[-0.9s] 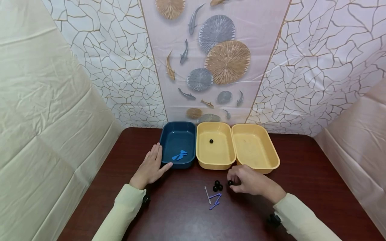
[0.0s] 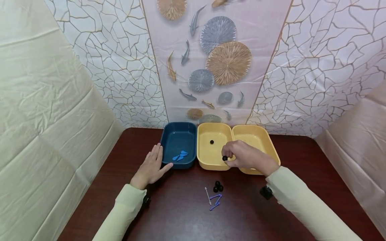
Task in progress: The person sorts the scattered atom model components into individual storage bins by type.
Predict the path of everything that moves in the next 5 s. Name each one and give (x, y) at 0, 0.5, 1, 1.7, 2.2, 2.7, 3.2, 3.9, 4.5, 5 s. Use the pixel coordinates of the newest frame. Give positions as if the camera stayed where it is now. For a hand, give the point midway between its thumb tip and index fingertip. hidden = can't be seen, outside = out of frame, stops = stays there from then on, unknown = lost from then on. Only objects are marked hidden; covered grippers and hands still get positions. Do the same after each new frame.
black atom ball: (225, 158) (222, 151) (220, 150) (230, 155) stops
black atom ball: (221, 189) (221, 189) (221, 189) (221, 189) (221, 189) (221, 189) (221, 188) (224, 187) (226, 173) (225, 158)
right hand: (228, 159) (227, 151) (222, 151) (228, 149) (233, 164) (230, 180) (226, 189) (228, 187) (229, 174) (228, 159)

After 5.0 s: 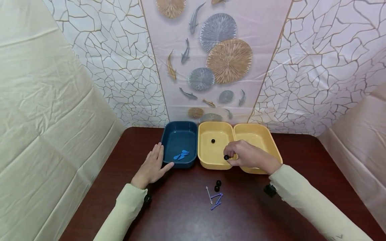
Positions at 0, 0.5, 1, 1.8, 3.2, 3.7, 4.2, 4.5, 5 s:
black atom ball: (226, 157) (226, 147) (223, 147) (218, 152) stops
black atom ball: (218, 183) (218, 183) (218, 183) (218, 183) (218, 183) (219, 183) (219, 183) (220, 183) (226, 179)
right hand: (230, 159) (229, 149) (226, 148) (226, 143) (224, 179) (223, 182) (223, 183) (225, 183) (230, 179)

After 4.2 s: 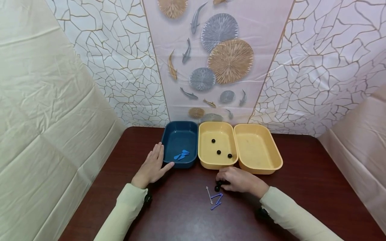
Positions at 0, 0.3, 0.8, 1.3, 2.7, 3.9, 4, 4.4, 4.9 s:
black atom ball: (219, 183) (221, 183) (226, 179) (226, 169) (224, 142) (219, 143) stops
right hand: (223, 184) (225, 184) (230, 179) (229, 169) (227, 143) (229, 147) (229, 149) (231, 160) (227, 175)

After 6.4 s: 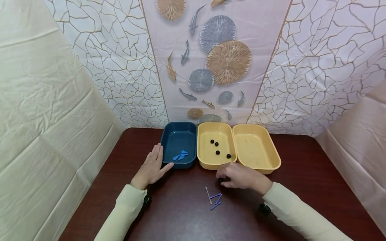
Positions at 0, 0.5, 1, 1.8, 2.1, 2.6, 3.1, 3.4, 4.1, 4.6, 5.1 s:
black atom ball: (221, 181) (225, 164) (225, 146) (221, 142) (228, 152) stops
short purple bond stick: (218, 199) (218, 199) (218, 199) (218, 199) (218, 199) (218, 199) (218, 199) (218, 199) (217, 201) (217, 199) (227, 189)
right hand: (223, 180) (228, 165) (228, 147) (225, 140) (226, 138) (227, 152) (223, 178) (224, 192) (225, 199) (227, 197) (235, 188)

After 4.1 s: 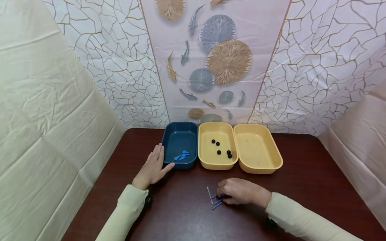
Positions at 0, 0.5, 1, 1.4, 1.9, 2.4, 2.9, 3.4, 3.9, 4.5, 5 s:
short purple bond stick: (218, 201) (218, 199) (228, 189) (238, 172) (252, 154) (252, 155) stops
right hand: (226, 199) (228, 197) (237, 188) (246, 173) (260, 157) (259, 157) (256, 154) (254, 155) (242, 167) (228, 179) (221, 190)

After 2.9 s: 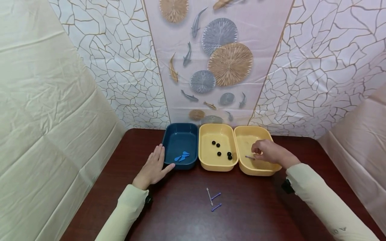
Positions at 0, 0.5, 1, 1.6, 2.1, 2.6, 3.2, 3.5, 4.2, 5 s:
short purple bond stick: (217, 196) (217, 196) (217, 196) (217, 196) (217, 196) (215, 195) (218, 188) (225, 179) (250, 156) (256, 147)
right hand: (256, 156) (254, 157) (242, 168) (228, 180) (221, 191) (223, 194) (227, 188) (235, 179) (259, 157) (262, 150)

